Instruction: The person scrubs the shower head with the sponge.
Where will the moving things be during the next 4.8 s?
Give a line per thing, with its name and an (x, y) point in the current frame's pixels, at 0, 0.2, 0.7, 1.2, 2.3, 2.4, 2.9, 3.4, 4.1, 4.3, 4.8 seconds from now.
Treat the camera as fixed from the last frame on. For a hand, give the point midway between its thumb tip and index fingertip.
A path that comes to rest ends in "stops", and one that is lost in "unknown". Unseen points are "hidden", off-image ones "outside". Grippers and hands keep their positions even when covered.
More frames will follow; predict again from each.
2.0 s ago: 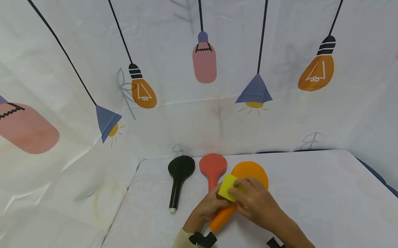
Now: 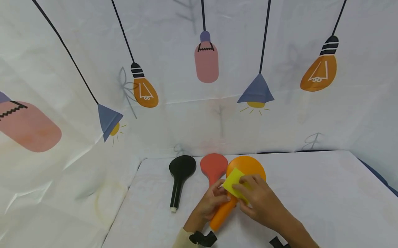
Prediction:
orange shower head: (243, 180) (241, 178) (242, 178) (240, 190) (232, 181) (231, 182) (224, 175) (223, 177) (224, 179) (226, 181) (230, 184)
yellow sponge: (236, 184) (232, 188) (236, 184) (260, 169) (245, 174) (240, 177) (220, 196) (220, 197) (234, 181) (244, 172) (256, 167)
left hand: (233, 192) (232, 192) (232, 192) (234, 195) (227, 186) (226, 186) (219, 180) (219, 181) (221, 186) (222, 187) (225, 190)
right hand: (239, 197) (236, 201) (242, 196) (264, 177) (246, 186) (241, 189) (224, 209) (226, 212) (241, 193) (250, 185) (260, 176)

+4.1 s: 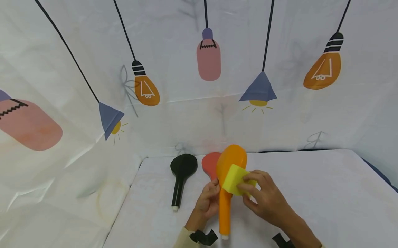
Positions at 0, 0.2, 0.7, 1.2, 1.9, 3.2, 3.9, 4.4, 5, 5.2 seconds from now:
orange shower head: (226, 178) (228, 181) (232, 183) (231, 181) (224, 174) (228, 176) (236, 181) (228, 177) (229, 178) (231, 180)
yellow sponge: (237, 180) (247, 172) (259, 166) (253, 170) (237, 185) (247, 178) (267, 165) (255, 172) (257, 174) (261, 172)
left hand: (224, 185) (224, 186) (227, 189) (227, 188) (223, 184) (224, 183) (232, 184) (226, 182) (230, 185) (232, 187)
right hand: (244, 193) (253, 184) (263, 175) (256, 179) (237, 193) (251, 185) (275, 165) (260, 171) (261, 171) (266, 169)

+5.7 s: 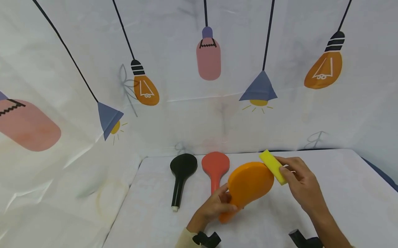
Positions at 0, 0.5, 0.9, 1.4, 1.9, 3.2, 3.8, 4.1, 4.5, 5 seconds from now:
orange shower head: (247, 189) (248, 194) (250, 196) (252, 195) (251, 196) (245, 188) (235, 182) (228, 174) (223, 174) (223, 174)
yellow sponge: (273, 167) (273, 170) (276, 170) (276, 168) (276, 171) (267, 168) (249, 174) (235, 186) (233, 202) (232, 197)
left hand: (242, 197) (245, 205) (247, 205) (249, 206) (248, 205) (241, 194) (236, 189) (230, 187) (224, 181) (222, 180)
right hand: (281, 163) (277, 170) (282, 168) (284, 165) (281, 166) (270, 173) (251, 184) (238, 196) (237, 213) (236, 208)

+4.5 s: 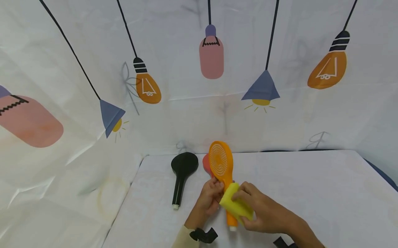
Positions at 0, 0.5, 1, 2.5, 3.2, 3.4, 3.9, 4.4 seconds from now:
orange shower head: (225, 174) (225, 174) (230, 177) (241, 185) (243, 187) (242, 190) (248, 198) (249, 198)
yellow sponge: (235, 202) (233, 197) (244, 181) (240, 183) (242, 180) (244, 179) (256, 170) (260, 168)
left hand: (225, 181) (224, 179) (229, 179) (237, 191) (240, 192) (242, 193) (246, 201) (248, 203)
right hand: (238, 213) (237, 207) (247, 190) (243, 194) (245, 191) (246, 189) (258, 177) (260, 176)

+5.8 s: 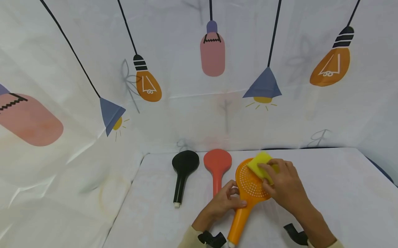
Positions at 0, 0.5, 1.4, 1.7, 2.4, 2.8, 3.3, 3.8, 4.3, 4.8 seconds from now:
orange shower head: (249, 192) (246, 188) (238, 181) (234, 176) (229, 174) (228, 174) (235, 177) (238, 178) (230, 174) (226, 172)
yellow sponge: (262, 167) (262, 168) (241, 183) (236, 193) (235, 211) (231, 199) (234, 184) (234, 183) (232, 195) (234, 221)
left hand: (247, 196) (242, 193) (229, 177) (223, 174) (218, 170) (218, 172) (227, 178) (233, 184) (226, 179) (226, 177)
right hand: (265, 175) (264, 177) (245, 195) (241, 207) (239, 225) (235, 211) (235, 195) (236, 195) (237, 208) (242, 235)

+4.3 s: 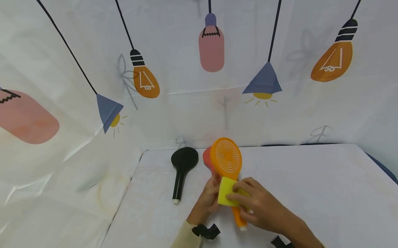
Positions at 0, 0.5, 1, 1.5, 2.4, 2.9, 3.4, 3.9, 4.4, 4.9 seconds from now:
orange shower head: (229, 172) (225, 169) (224, 170) (228, 170) (232, 175) (231, 170) (232, 173) (232, 174) (240, 178) (237, 179)
yellow sponge: (231, 192) (233, 219) (231, 205) (233, 189) (243, 172) (233, 187) (233, 215) (233, 213) (234, 196) (233, 200)
right hand: (236, 206) (241, 232) (236, 220) (238, 199) (245, 182) (238, 200) (241, 228) (239, 226) (242, 210) (240, 214)

